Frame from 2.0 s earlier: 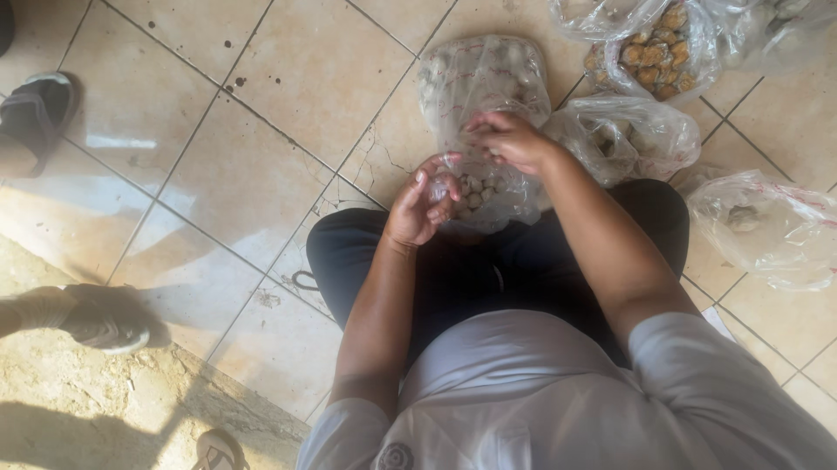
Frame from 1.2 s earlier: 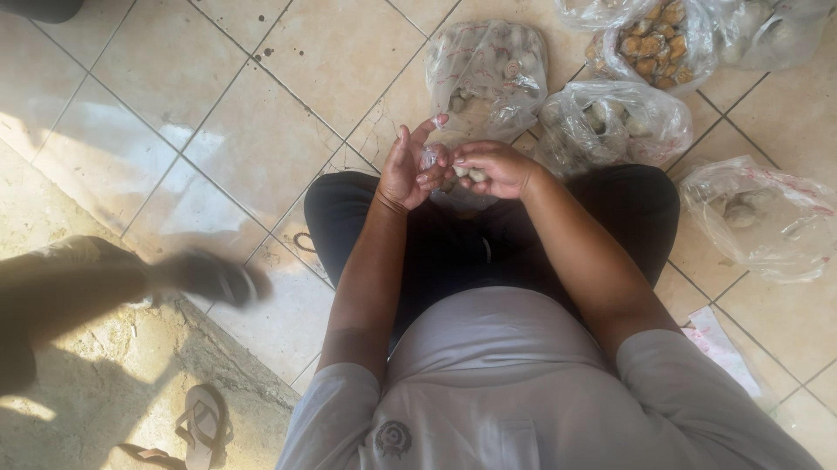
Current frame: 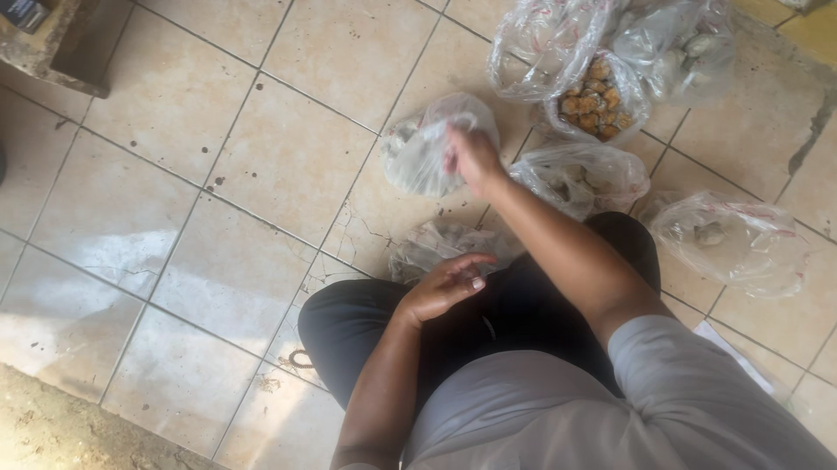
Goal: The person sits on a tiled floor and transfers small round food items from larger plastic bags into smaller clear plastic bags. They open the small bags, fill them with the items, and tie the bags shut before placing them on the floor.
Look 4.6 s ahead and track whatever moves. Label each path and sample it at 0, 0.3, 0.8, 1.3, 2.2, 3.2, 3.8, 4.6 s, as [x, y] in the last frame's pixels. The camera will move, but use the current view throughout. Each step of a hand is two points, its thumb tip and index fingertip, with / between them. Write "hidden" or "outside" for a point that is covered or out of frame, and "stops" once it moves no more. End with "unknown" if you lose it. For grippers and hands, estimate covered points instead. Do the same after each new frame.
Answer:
small clear bag of small meatballs: [447, 252] [452, 261] [440, 255] [457, 247] [456, 273] [444, 237] [431, 242] [441, 243]
large clear bag of small meatballs: [438, 146] [442, 89] [445, 73] stops
left hand: [482, 281]/[494, 262] [443, 257]/[455, 236] [428, 267]/[428, 246] [434, 269]/[445, 258] [442, 257]/[446, 251] [431, 242]/[421, 242] [442, 247]/[449, 253] [446, 272]/[457, 235]
right hand: [449, 125]/[447, 142] [494, 17]/[491, 31] [467, 268]/[471, 221] [483, 195]/[477, 186] [480, 308]/[475, 289] [483, 234]/[481, 235] [447, 262]/[441, 260] [462, 272]/[459, 268]

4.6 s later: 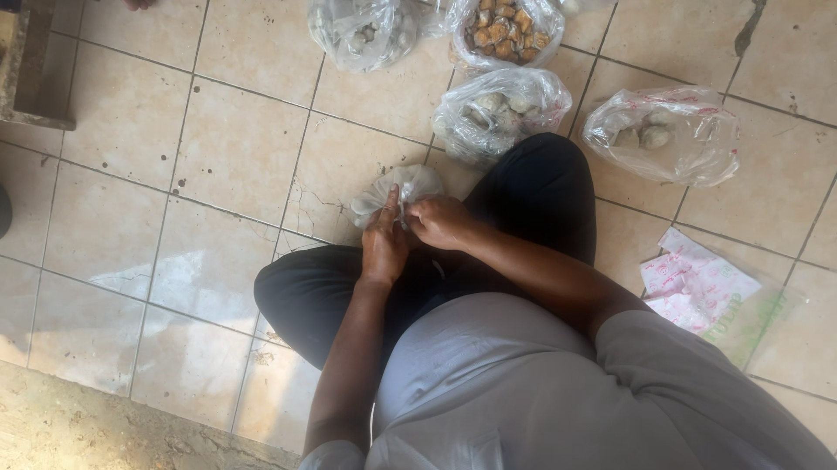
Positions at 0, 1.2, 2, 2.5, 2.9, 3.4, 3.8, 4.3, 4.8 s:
small clear bag of small meatballs: [399, 200] [318, 209] [308, 201] [308, 201] [308, 201] [308, 201] [311, 195] stops
left hand: [396, 226]/[395, 187] [284, 208]/[292, 202] [468, 166]/[475, 145] [461, 183]/[466, 175] [459, 185]/[463, 173] [354, 189]/[356, 139] [307, 202]/[286, 202] [303, 207]/[294, 206] [304, 205]/[296, 202]
right hand: [413, 222]/[411, 219] [580, 119]/[592, 109] [542, 113]/[555, 96] [550, 91]/[551, 90] [523, 93]/[547, 80] [520, 95]/[544, 70] stops

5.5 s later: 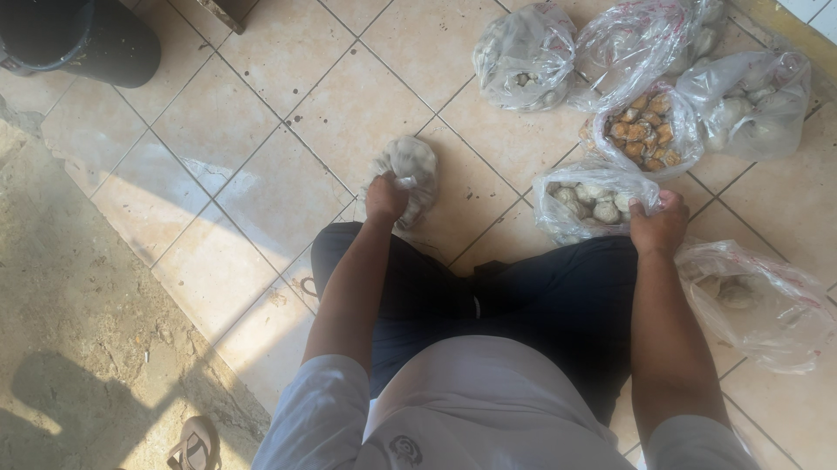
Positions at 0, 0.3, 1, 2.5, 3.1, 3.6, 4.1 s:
small clear bag of small meatballs: [405, 180] [392, 174] [324, 96] [417, 181] [441, 182] stops
clear bag of large grey meatballs: [591, 202] [593, 200] [596, 204] [593, 203] [597, 198] [593, 202] [567, 190]
left hand: [403, 189]/[397, 183] [368, 151]/[370, 150] [289, 85]/[292, 81] [398, 183]/[388, 161] [553, 208]/[527, 197] [551, 179]/[553, 179] [524, 156]/[525, 145]
right hand: [633, 203]/[663, 195] [635, 201]/[666, 194] [639, 202]/[669, 197] [637, 205]/[666, 198] [637, 208]/[651, 202] [649, 205]/[652, 210] [637, 220]/[634, 221]

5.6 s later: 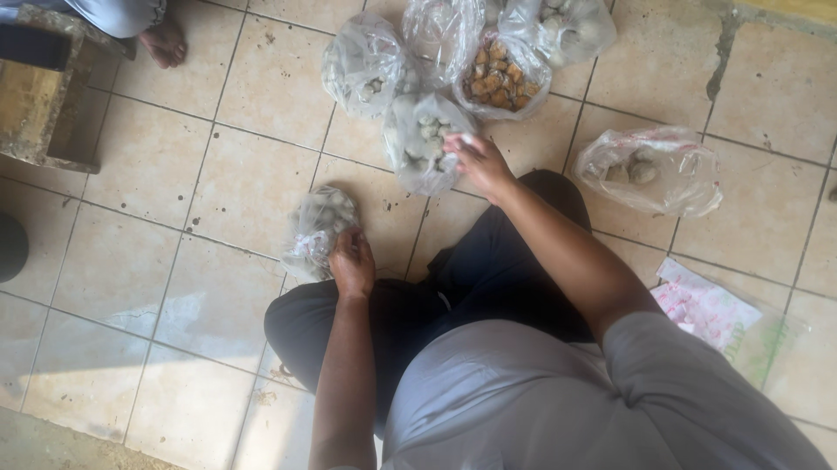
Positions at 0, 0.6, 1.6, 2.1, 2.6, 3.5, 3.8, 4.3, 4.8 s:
clear bag of large grey meatballs: [426, 142] [425, 144] [428, 144] [433, 150] [429, 151] [405, 179] [418, 177] [423, 171] [420, 182]
left hand: [360, 237]/[359, 231] [375, 241]/[372, 237] [370, 237]/[349, 226] [275, 201]/[285, 204] [401, 166]/[386, 162] [403, 195]/[368, 166] [396, 204]/[374, 187] [365, 188]/[370, 186] [378, 197]/[373, 189]
right hand: [457, 145]/[448, 143] [468, 157]/[462, 161] [474, 155]/[470, 159] [484, 158]/[478, 162] [455, 213]/[449, 201] [442, 165]/[432, 131] [422, 179]/[417, 169] [475, 110]/[470, 117] [455, 145]/[458, 131]

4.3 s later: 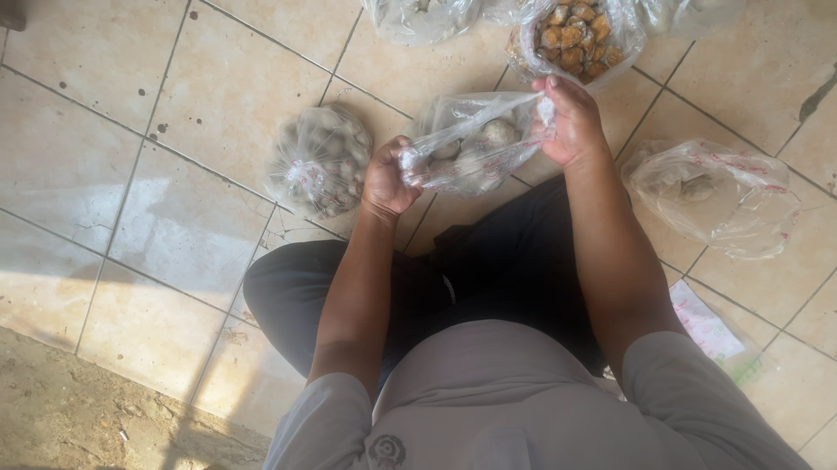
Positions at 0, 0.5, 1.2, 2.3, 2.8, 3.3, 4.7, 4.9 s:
clear bag of large grey meatballs: [473, 141] [464, 152] [453, 146] [459, 133] [459, 142] [462, 165] [443, 155] [442, 157]
left hand: [399, 147]/[405, 146] [411, 160]/[407, 148] [400, 156]/[408, 156] [429, 148]/[426, 111] [406, 157]/[410, 107] [412, 184]/[399, 139] [405, 222]/[391, 185] [410, 221]/[394, 183]
right hand: [554, 82]/[545, 89] [514, 117]/[523, 101] [504, 129]/[499, 123] [437, 195]/[436, 178] [460, 161]/[461, 134] [488, 157]/[490, 141] [508, 137]/[515, 122] [508, 135]/[517, 121]

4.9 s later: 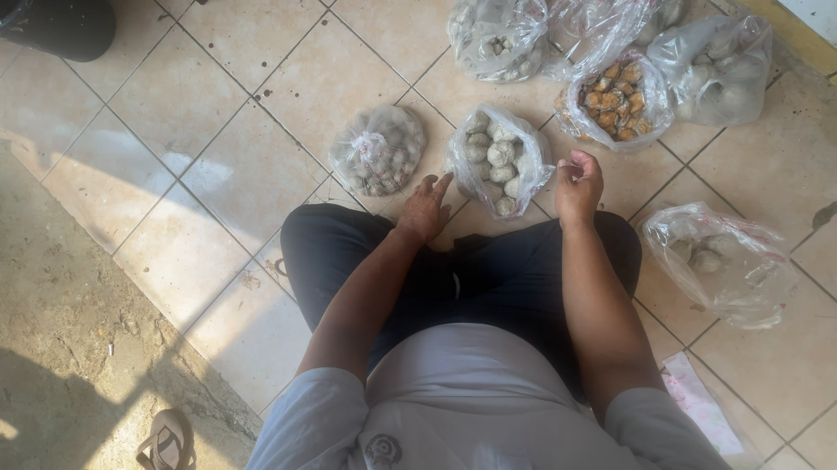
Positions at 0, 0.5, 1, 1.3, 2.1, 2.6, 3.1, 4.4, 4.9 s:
small clear bag of small meatballs: [378, 150] [378, 150] [378, 150] [378, 150] [371, 140] [338, 82] [346, 77] [380, 99] [380, 99]
clear bag of large grey meatballs: [498, 161] [497, 146] [498, 150] [503, 151] [503, 160] [505, 158] [507, 159] [533, 161] [525, 158]
left hand: [450, 208]/[448, 169] [467, 136]/[462, 138] [452, 126]/[461, 131] [463, 127]/[473, 129] [415, 171]/[396, 166] [377, 132]/[363, 127] [354, 95]/[321, 67] [491, 128]/[494, 125] [446, 154]/[439, 144]
right hand: [561, 162]/[572, 154] [519, 165]/[539, 148] [547, 142]/[540, 136] [554, 139]/[545, 137] [560, 146]/[550, 143] [559, 142]/[549, 138] [560, 141]/[549, 138] [613, 158]/[601, 160] [673, 391]/[699, 390]

